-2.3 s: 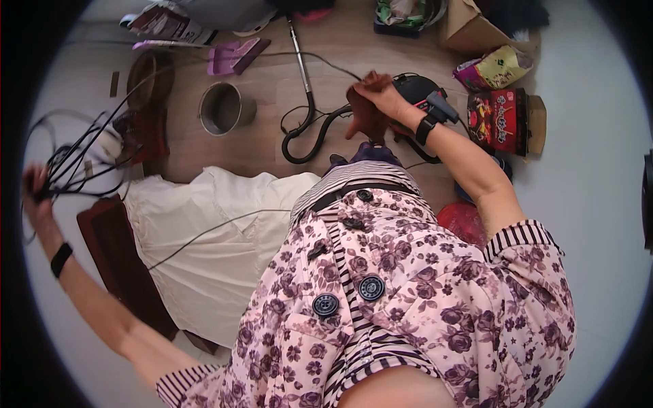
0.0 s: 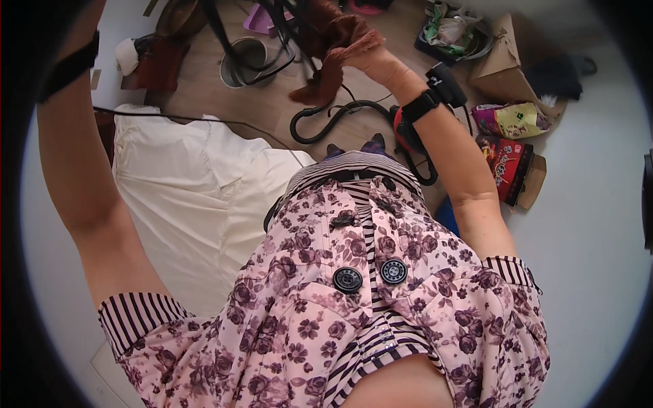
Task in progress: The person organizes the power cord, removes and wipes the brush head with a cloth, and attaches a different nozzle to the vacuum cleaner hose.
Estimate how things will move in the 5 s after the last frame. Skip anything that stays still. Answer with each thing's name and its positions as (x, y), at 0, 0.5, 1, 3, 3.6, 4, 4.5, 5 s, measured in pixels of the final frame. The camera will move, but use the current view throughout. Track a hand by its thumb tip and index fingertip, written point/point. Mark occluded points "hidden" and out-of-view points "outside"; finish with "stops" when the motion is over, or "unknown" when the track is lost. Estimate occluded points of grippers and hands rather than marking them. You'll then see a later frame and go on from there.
black power cord: (255, 46) (261, 30) (119, 55) (245, 104) (266, 96) (242, 93) (245, 102) (267, 114)
brown cloth: (329, 46) (366, 112) (393, 78) (386, 86) (375, 68) (253, 74) (259, 104) (275, 119)
vacuum wand with black hose: (306, 112) (306, 112) (306, 112) (306, 112) (306, 112) (306, 112) (306, 112) (306, 37)
right hand: (328, 56)/(323, 44) (353, 115)/(357, 109) (396, 58)/(394, 58) (377, 86)/(374, 82) (367, 71)/(376, 69) (255, 85)/(259, 84) (302, 51)/(304, 57) (316, 33)/(325, 33)

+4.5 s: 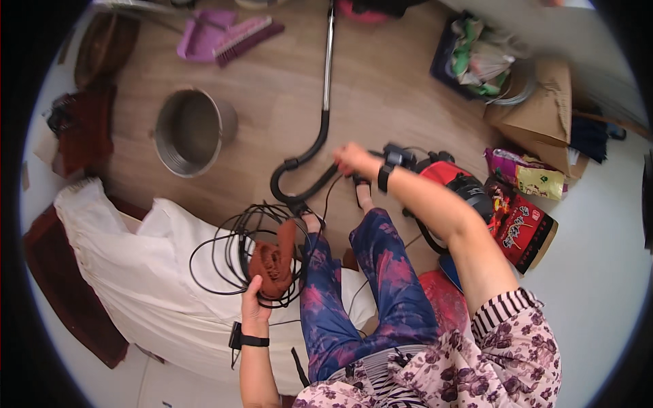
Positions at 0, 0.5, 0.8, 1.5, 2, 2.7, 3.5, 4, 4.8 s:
black power cord: (248, 255) (266, 233) (264, 231) (260, 269) (258, 308) (193, 301) (240, 191) (600, 345) hidden
brown cloth: (273, 263) (283, 250) (279, 247) (257, 265) (245, 313) (163, 293) (170, 116) hidden hidden
vacuum wand with black hose: (326, 97) (339, 95) (344, 94) (339, 108) (355, 118) (482, 136) (533, 292) (476, 331) (473, 306)
left hand: (259, 275)/(261, 260) (265, 260)/(268, 254) (262, 257)/(266, 253) (238, 278)/(245, 269) (226, 319)/(233, 307) (128, 309)/(139, 288) unknown
right hand: (333, 148)/(334, 157) (331, 88)/(342, 88) (331, 87)/(337, 88) (322, 86)/(324, 87) (343, 94)/(349, 97) (519, 133)/(519, 134) (538, 334)/(547, 326) (495, 363)/(498, 362) (488, 332)/(492, 327)

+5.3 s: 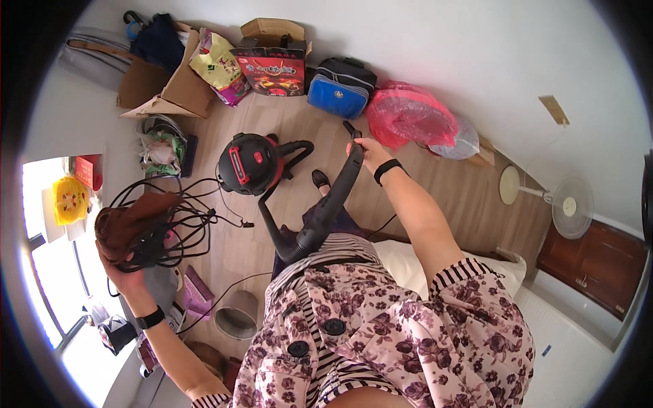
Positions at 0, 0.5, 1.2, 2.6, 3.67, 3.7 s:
black power cord: (171, 226) (249, 126) (252, 98) (242, 129) (251, 144) (252, 144)
brown cloth: (131, 224) (218, 119) (231, 85) (216, 111) (242, 130) (244, 129)
vacuum wand with black hose: (357, 151) (367, 92) (348, 81) (344, 85) (357, 93) (358, 94)
red and black vacuum canister: (249, 163) (277, 152) (278, 144) (300, 159) stops
left hand: (100, 241)/(107, 222) (181, 120)/(193, 107) (198, 85)/(210, 75) (183, 114)/(192, 101) (216, 130)/(224, 124) (221, 126)/(229, 121)
right hand: (360, 136)/(359, 138) (369, 95)/(368, 90) (342, 70)/(338, 74) (337, 73)/(336, 79) (381, 97)/(371, 84) (384, 98)/(375, 84)

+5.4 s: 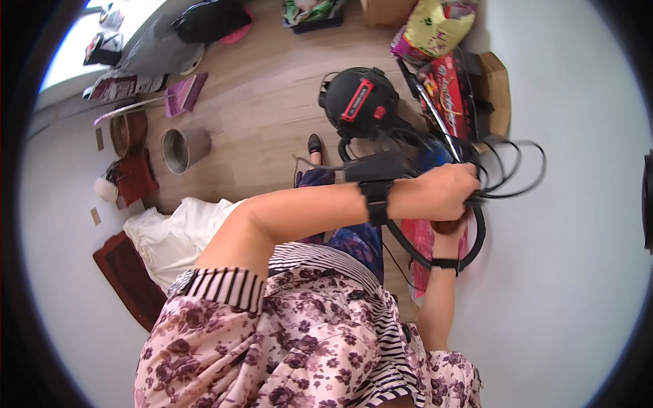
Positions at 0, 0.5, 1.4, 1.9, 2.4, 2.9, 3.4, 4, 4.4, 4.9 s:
black power cord: (480, 168) (414, 126) (412, 146) (393, 164) stops
brown cloth: (449, 220) (427, 220) (389, 195) (313, 177) (257, 190) (198, 208) (133, 224) (129, 222) (117, 221) (78, 184)
left hand: (458, 199)/(467, 186) (396, 114)/(391, 107) (380, 106)/(381, 96) (300, 152)/(312, 151) (252, 160)/(262, 165) (178, 196)/(190, 192) (126, 215)/(129, 214) (120, 211)/(127, 210) (108, 210)/(112, 209) (76, 177)/(77, 175)
right hand: (452, 201)/(449, 186) (446, 216)/(436, 207) (404, 186)/(397, 179) (328, 158)/(320, 156) (253, 172)/(262, 173) (224, 207)/(221, 197) (165, 191)/(170, 186) (168, 185)/(175, 182) (137, 166)/(141, 164) (74, 141)/(77, 140)

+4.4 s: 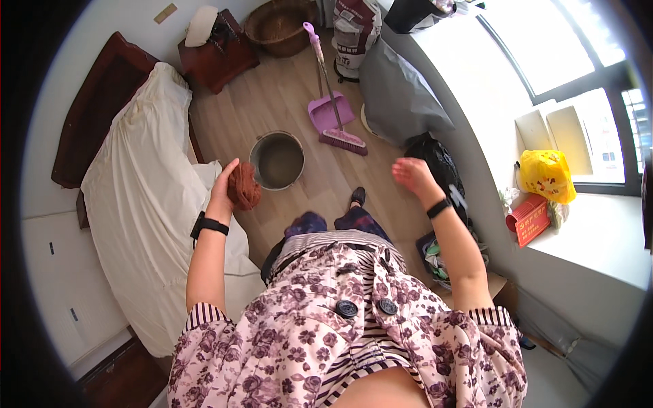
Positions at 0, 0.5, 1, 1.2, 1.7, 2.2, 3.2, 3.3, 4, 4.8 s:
brown cloth: (244, 187) (120, 60) (153, 10) outside outside outside outside (260, 7) (237, 96) (239, 96)
purple broom: (343, 142) (343, 142) (343, 142) outside outside outside (359, 111) (350, 131) (279, 286) (253, 146)
purple long-handled dustpan: (330, 112) (330, 112) (330, 112) (330, 112) outside outside (322, 45) (324, 51) (276, 159) (240, 132)
left hand: (233, 154)/(241, 159) (123, 47)/(127, 46) (158, 3)/outside outside outside outside outside (284, 2)/(280, 3) (255, 94)/(257, 80) (254, 88)/(257, 87)
right hand: (400, 158)/(394, 157) outside outside outside outside outside (255, 136)/(255, 139) (250, 155)/(247, 155) (258, 252)/(258, 251) (192, 155)/(197, 157)

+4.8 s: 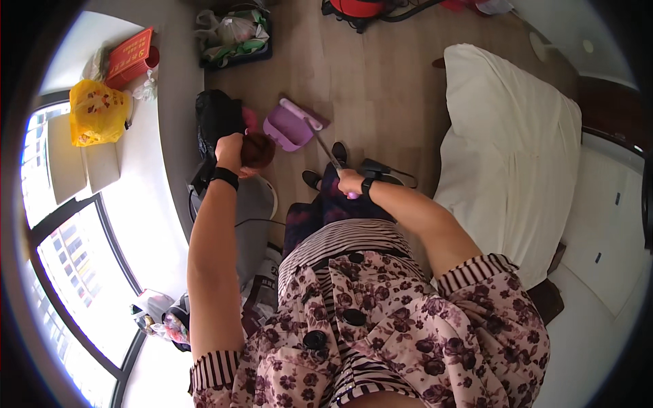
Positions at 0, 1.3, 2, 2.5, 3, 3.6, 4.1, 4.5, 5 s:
brown cloth: (256, 151) (248, 189) (242, 193) (247, 191) (249, 187) (245, 193) (247, 190) (245, 187) (242, 193)
purple broom: (301, 114) (405, 120) (317, 112) (430, 145) (393, 116) (421, 137) (370, 108) (366, 94) (349, 87)
purple long-handled dustpan: (292, 126) (299, 140) (292, 137) (294, 140) (302, 138) (293, 140) (294, 139) (292, 140) (285, 143)
left hand: (241, 129)/(241, 136) (240, 166)/(239, 171) (233, 168)/(232, 175) (237, 168)/(232, 175) (239, 169)/(236, 175) (233, 173)/(231, 179) (242, 161)/(237, 168) (232, 166)/(228, 174) (227, 174)/(223, 181)
right hand: (344, 185)/(343, 181) (366, 158)/(366, 159) (349, 183)/(352, 183) (412, 179)/(414, 179) (364, 164)/(366, 164) (399, 177)/(403, 178) (339, 156)/(341, 153) (379, 165)/(382, 166) (349, 170)/(350, 166)

